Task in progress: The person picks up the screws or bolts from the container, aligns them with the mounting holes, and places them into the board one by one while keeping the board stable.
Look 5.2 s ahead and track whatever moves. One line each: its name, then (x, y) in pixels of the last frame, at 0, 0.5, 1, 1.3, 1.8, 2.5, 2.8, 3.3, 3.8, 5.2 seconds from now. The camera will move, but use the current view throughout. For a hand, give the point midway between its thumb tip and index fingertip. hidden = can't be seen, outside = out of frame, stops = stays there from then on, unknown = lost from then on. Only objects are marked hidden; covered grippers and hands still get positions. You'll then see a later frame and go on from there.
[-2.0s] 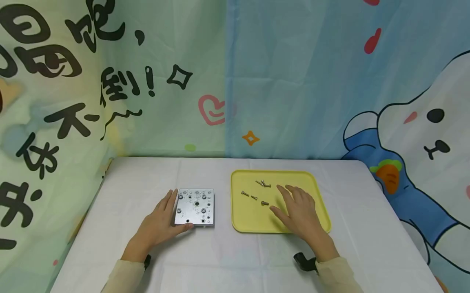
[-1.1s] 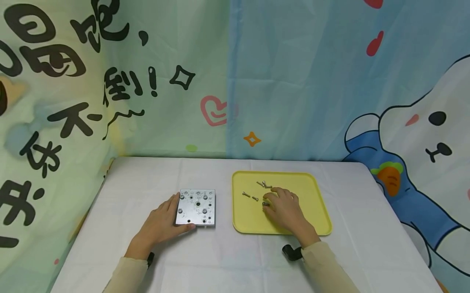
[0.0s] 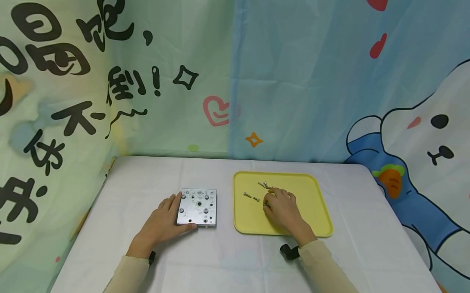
thick silver bolt: (266, 203) (261, 202) (248, 200) (238, 199) (219, 200) (199, 200) stops
right hand: (278, 201) (274, 198) (261, 197) (252, 197) (236, 197) (216, 196) (214, 197) (215, 198) (224, 195) (283, 181)

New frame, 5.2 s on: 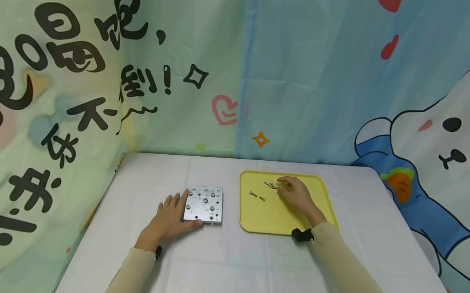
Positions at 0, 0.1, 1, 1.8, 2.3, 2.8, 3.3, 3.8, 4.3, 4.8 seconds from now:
long silver screw: (275, 188) (275, 188) (277, 188) (274, 189) (259, 184) (240, 186) (226, 189) (220, 197) stops
right hand: (290, 181) (290, 181) (290, 183) (288, 181) (275, 177) (257, 179) (243, 181) (238, 190) (235, 192) (232, 193)

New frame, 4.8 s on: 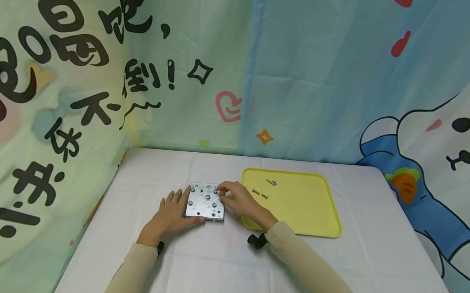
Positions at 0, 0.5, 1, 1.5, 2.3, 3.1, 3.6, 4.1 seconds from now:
right hand: (235, 191) (239, 190) (263, 180) (280, 180) (279, 192) (279, 192) (278, 191) (273, 192)

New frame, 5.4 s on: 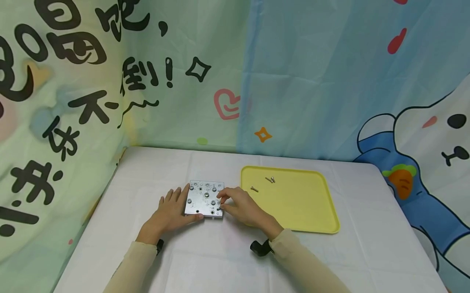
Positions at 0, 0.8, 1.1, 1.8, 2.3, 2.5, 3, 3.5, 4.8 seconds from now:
thin silver screw: (268, 179) (268, 179) (268, 179) (268, 179) (268, 179) (268, 179) (268, 180) (268, 180) (247, 176)
right hand: (236, 198) (232, 201) (236, 197) (270, 178) (285, 178) (285, 179) (284, 180) (284, 180) (265, 176)

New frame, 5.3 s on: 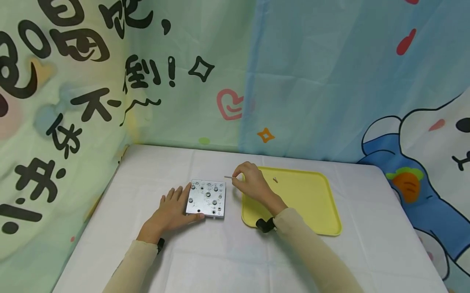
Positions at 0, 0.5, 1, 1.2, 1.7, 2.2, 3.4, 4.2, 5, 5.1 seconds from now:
thin silver screw: (228, 177) (212, 181) (204, 186) stops
right hand: (249, 177) (234, 180) (224, 180) (223, 182) (226, 181) (253, 176) (284, 177) stops

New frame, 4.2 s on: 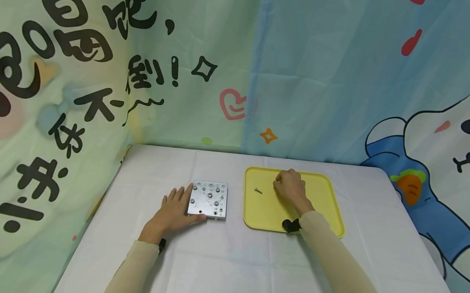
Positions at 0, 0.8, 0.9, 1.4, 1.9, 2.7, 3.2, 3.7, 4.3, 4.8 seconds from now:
small silver screw: (276, 181) (274, 182) (273, 182) (263, 184) (244, 190) (220, 206) (216, 211) stops
right hand: (289, 179) (288, 180) (288, 180) (278, 181) (261, 188) (238, 202) (235, 205) (235, 206) (252, 192) (267, 183)

